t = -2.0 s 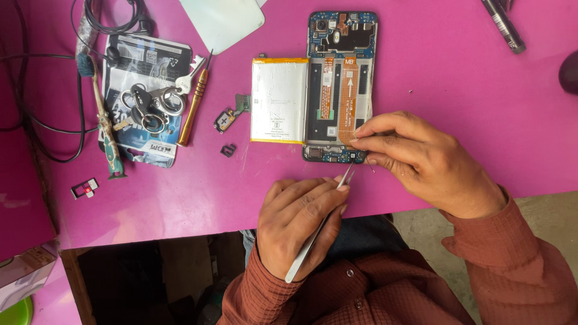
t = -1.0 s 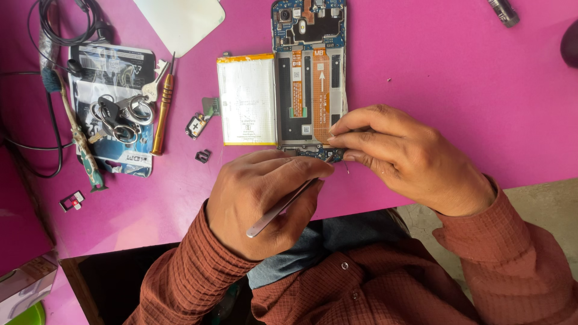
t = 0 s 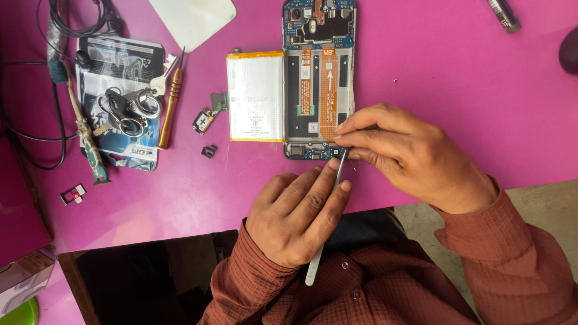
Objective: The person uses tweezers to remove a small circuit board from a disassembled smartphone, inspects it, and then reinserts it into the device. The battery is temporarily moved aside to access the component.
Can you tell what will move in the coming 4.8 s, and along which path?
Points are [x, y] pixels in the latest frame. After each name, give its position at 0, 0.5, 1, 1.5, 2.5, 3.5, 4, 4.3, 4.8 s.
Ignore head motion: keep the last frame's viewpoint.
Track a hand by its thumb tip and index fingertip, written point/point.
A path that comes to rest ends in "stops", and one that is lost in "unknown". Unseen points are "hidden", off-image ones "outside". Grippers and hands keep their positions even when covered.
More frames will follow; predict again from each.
metal tweezers: [328, 217] [292, 211] [294, 199] [298, 199] [300, 215] [291, 233] [288, 224] stops
left hand: [336, 193]/[340, 178] [322, 189]/[323, 167] [326, 183]/[328, 166] [323, 181]/[332, 163] [331, 201]/[331, 175] [316, 205]/[307, 184] [313, 200]/[307, 177] stops
right hand: [351, 153]/[336, 139] [349, 163]/[338, 142] [352, 154]/[348, 143] [353, 154]/[350, 141] [354, 153]/[351, 143] stops

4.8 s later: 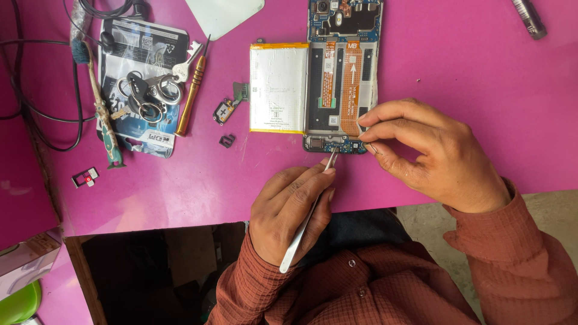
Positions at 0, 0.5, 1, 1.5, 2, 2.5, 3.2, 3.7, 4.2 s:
metal tweezers: [308, 213] [299, 210] [293, 189] [312, 217] [335, 209] [327, 210] [218, 221] [207, 168] [194, 156]
small blue circuit board: [345, 146] [345, 146] [345, 146] [345, 146] [345, 146] [329, 111] [336, 117] [338, 119] [380, 119]
left hand: [331, 189]/[330, 169] [328, 187]/[326, 169] [328, 175]/[331, 151] [337, 186]/[343, 163] [335, 193]/[346, 167] [337, 187]/[334, 168] [220, 218]/[196, 193] [181, 201]/[189, 153] [211, 185]/[202, 150]
right hand: [372, 147]/[367, 136] [372, 148]/[369, 137] [374, 147]/[370, 137] [371, 150]/[369, 136] [356, 157]/[352, 128] [358, 158]/[348, 127] [343, 131]/[344, 106] [344, 133]/[348, 108] [375, 146]/[389, 103]

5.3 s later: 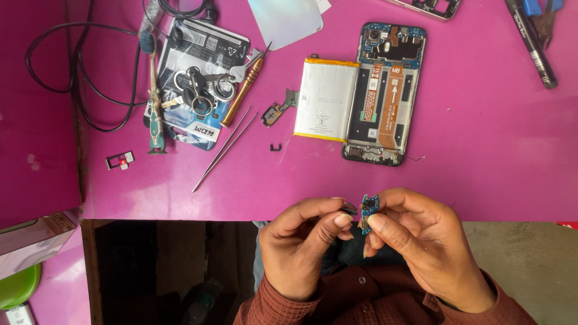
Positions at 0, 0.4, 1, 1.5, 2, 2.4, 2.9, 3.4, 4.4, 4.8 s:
small blue circuit board: [368, 213] [365, 217] [368, 220] [364, 220] [374, 220] [381, 217] [377, 212] [374, 206] [367, 206] [363, 206]
small black rubber gasket: [348, 209] [355, 212] [356, 214] [349, 211] [355, 220] [357, 213] [360, 210] stops
left hand: [341, 219]/[340, 201] [349, 222]/[348, 208] [348, 221]/[341, 204] [341, 217]/[335, 207] [361, 238]/[365, 244] [355, 217]/[334, 210] [349, 215]/[349, 205] [359, 217]/[342, 205] [349, 217]/[329, 172] [352, 214]/[331, 173]
right hand: [379, 221]/[366, 210] [377, 226]/[362, 212] [380, 223]/[363, 218] [371, 229]/[360, 217] [380, 227]/[369, 218] [387, 223]/[377, 215] [382, 219]/[369, 205] stops

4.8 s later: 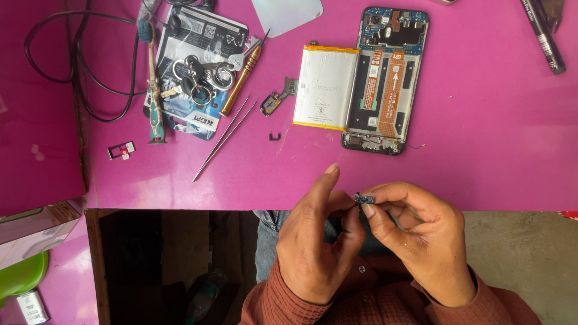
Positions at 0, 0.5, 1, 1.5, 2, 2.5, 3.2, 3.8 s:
left hand: [352, 208]/[329, 166] [348, 220]/[314, 174] [347, 218]/[312, 177] [351, 220]/[320, 181] [351, 218]/[323, 184] [348, 217]/[324, 184] [349, 213]/[342, 207] [354, 212]/[345, 207]
right hand: [371, 211]/[368, 198] [372, 212]/[374, 199] [372, 221]/[371, 210] [372, 216]/[374, 208] [371, 216]/[370, 209] [372, 211]/[375, 203] [369, 214]/[370, 205] [365, 217]/[365, 205]

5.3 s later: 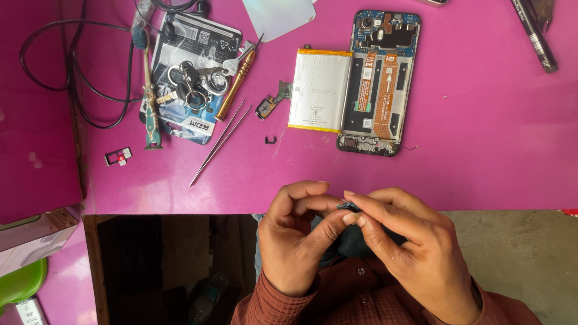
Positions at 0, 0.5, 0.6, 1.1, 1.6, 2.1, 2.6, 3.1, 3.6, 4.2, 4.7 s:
small blue circuit board: [348, 208] [354, 211] [355, 207] [368, 193] [363, 197] [365, 196] [394, 164] [385, 177] [379, 192] [373, 201] [374, 203]
small black U-shaped rubber piece: [270, 141] [270, 141] [270, 141] [270, 141] [270, 141] [270, 141] [270, 141] [308, 167] [350, 195] [359, 205] [356, 210]
left hand: [342, 216]/[325, 188] [348, 211]/[333, 182] [347, 207]/[332, 180] [342, 200]/[354, 191] [347, 202]/[354, 189] [355, 205]/[348, 195] [253, 147]/[247, 135] [263, 150]/[260, 142] [340, 197]/[346, 193] [347, 204]/[358, 205] [344, 204]/[354, 204]
right hand: [361, 219]/[351, 193] [367, 222]/[355, 197] [365, 215]/[352, 189] [390, 204]/[378, 185] [381, 212]/[368, 188] [385, 210]/[375, 191] [408, 173]/[398, 153] [397, 184]/[394, 157] [390, 197]/[389, 176] [383, 206]/[380, 184] [386, 208]/[381, 186]

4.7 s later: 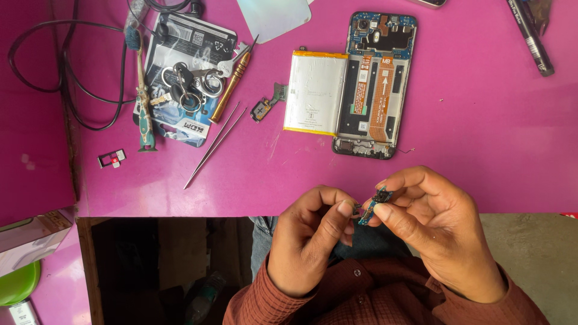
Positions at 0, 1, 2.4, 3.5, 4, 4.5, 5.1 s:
small blue circuit board: [374, 205] [371, 201] [369, 205] [381, 211] [382, 210] [378, 205] [382, 217]
left hand: [344, 206]/[354, 205] [352, 212]/[351, 210] [359, 223]/[342, 192] [359, 227]/[357, 209] [357, 223]/[361, 202] [355, 221]/[356, 199] [366, 229]/[353, 203]
right hand: [386, 209]/[381, 187] [381, 207]/[378, 184] [382, 212]/[386, 199] [385, 219]/[374, 205] [389, 217]/[378, 205] [388, 208]/[377, 195] [396, 227]/[386, 205]

